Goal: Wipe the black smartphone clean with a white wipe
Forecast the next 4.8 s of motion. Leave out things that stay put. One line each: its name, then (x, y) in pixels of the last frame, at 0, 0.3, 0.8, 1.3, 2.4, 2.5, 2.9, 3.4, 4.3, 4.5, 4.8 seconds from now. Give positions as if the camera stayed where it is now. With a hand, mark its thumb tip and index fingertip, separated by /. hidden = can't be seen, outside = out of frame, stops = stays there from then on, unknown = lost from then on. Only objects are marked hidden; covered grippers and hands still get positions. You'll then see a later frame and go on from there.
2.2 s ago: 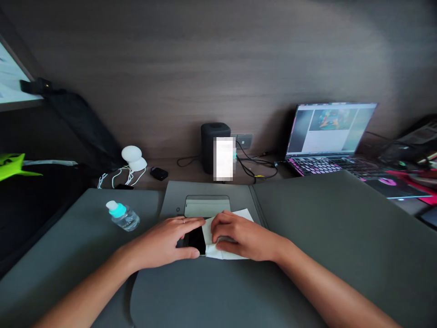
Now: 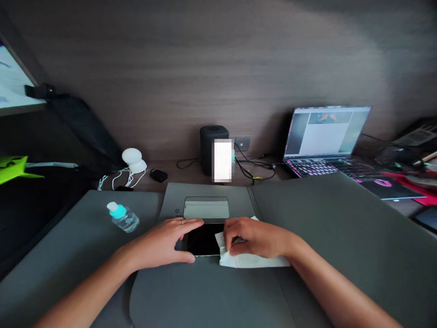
white wipe: (249, 246) (250, 244) (240, 244) (222, 241) (223, 243) (222, 241) (221, 244) (226, 248) (220, 241) (222, 241) (220, 244)
right hand: (228, 254)/(229, 257) (227, 248)/(227, 251) (220, 248)/(218, 252) (208, 251)/(199, 248) (217, 304)/(192, 246) (218, 297)/(193, 245) (220, 283)/(196, 257) (220, 277)/(196, 255) (212, 286)/(191, 257) (211, 282)/(191, 250) (213, 288)/(191, 257)

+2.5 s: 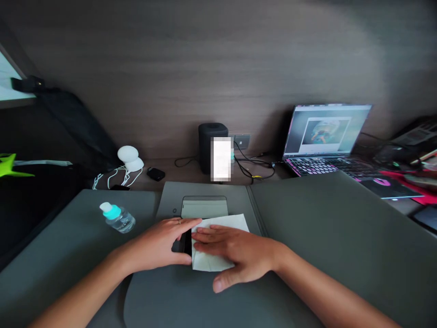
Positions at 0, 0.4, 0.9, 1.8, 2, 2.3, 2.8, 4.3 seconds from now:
right hand: (217, 301)/(190, 246) (218, 287)/(193, 260) (218, 281)/(193, 258) (211, 291)/(188, 260) (210, 286)/(189, 252) (211, 291)/(189, 259) (205, 295)/(187, 240) (217, 316)/(200, 239)

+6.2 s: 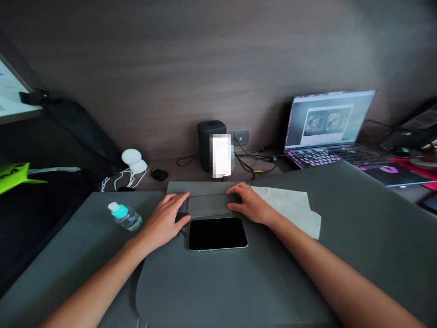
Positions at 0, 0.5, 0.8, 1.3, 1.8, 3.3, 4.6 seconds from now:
clear glass screen protector: (209, 205) (213, 205) (211, 206) (217, 207) (216, 219) (212, 231) (209, 233)
left hand: (187, 212)/(190, 193) (188, 211)/(195, 193) (190, 207)/(194, 192) (194, 216)/(208, 210) (200, 225)/(209, 210) (201, 248)/(210, 219) (190, 247)/(201, 220)
right hand: (230, 204)/(227, 195) (230, 207)/(231, 195) (230, 200)/(227, 196) (234, 203)/(231, 203) (228, 231)/(218, 214) (228, 250)/(213, 223) (227, 250)/(212, 222)

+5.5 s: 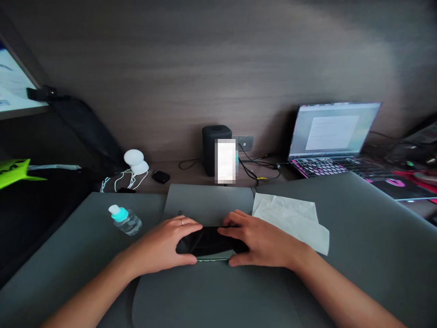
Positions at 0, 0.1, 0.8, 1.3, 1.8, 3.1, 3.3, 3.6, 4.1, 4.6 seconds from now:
white wipe: (290, 220) (290, 220) (290, 220) (290, 220) (283, 220) (260, 239) (260, 242) (241, 237) (238, 239) (235, 240)
left hand: (192, 259)/(204, 227) (192, 259)/(204, 228) (192, 257)/(204, 227) (193, 257)/(204, 227) (194, 256)/(206, 227) (196, 258)/(206, 229) (192, 256)/(205, 227) (193, 257)/(202, 236) stops
right hand: (232, 267)/(216, 232) (234, 268)/(216, 232) (242, 264)/(221, 223) (237, 253)/(223, 219) (262, 218)/(257, 210) (235, 238)/(237, 245) (231, 236)/(232, 241) (219, 240)/(218, 245) (218, 255)/(213, 246) (217, 255)/(212, 250)

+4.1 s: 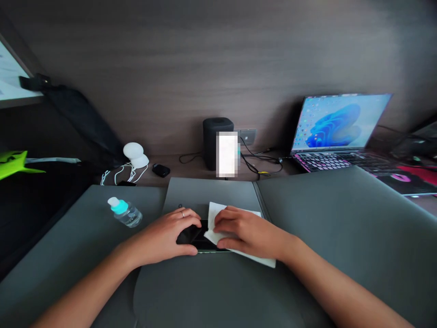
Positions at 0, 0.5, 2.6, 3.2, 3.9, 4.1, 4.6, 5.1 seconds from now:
white wipe: (239, 233) (237, 234) (234, 230) (231, 237) (248, 237) (246, 238) (243, 240) (238, 239)
left hand: (193, 249)/(203, 231) (193, 249)/(203, 232) (195, 249)/(211, 235) (195, 249)/(209, 222) (192, 252)/(206, 219) (192, 251)/(205, 220) stops

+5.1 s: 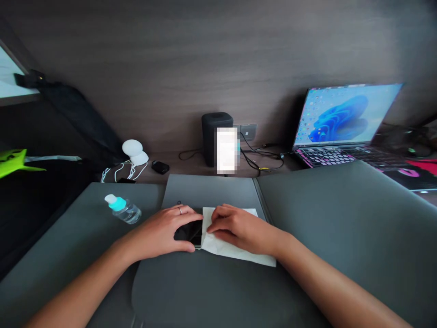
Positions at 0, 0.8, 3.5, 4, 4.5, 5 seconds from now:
white wipe: (236, 235) (236, 232) (228, 232) (238, 234) (231, 231) (237, 229)
left hand: (192, 246)/(205, 219) (192, 246)/(205, 226) (190, 257)/(197, 242) (192, 246)/(200, 231) stops
right hand: (217, 234)/(207, 235) (216, 232)/(206, 233) (218, 236)/(208, 236) (220, 232)/(211, 233) (219, 230)/(215, 235) (220, 233)/(217, 238)

